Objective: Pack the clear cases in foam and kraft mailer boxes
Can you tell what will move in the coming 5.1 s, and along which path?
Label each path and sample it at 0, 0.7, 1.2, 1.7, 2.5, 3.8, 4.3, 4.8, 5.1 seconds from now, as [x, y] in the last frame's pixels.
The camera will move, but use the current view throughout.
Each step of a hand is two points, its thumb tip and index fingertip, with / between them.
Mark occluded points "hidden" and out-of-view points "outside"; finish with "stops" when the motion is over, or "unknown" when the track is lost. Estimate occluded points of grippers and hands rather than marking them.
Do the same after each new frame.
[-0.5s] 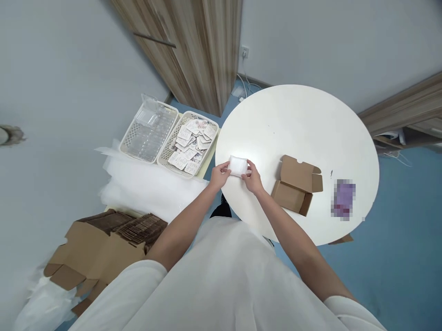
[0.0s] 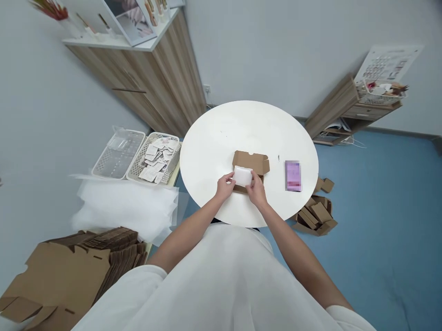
white foam-wrapped case: [242, 176] [243, 183] [238, 186] [238, 186] [238, 186] hidden hidden hidden hidden
kraft mailer box: [250, 170] [250, 170] [247, 180] [241, 181] [238, 183] [232, 186] stops
left hand: [234, 182]/[234, 172] [238, 187]/[237, 182] [232, 194]/[233, 186] [217, 163]/[220, 167] [218, 168]/[226, 173] [220, 185]/[214, 179] [217, 190]/[213, 182] [218, 199]/[220, 186] [220, 199]/[218, 179]
right hand: [248, 187]/[251, 172] [255, 191]/[256, 179] [254, 198]/[257, 186] [264, 169]/[257, 169] [259, 179]/[254, 174] [246, 191]/[250, 196] [244, 197]/[249, 194] [238, 207]/[245, 191] [242, 197]/[246, 185]

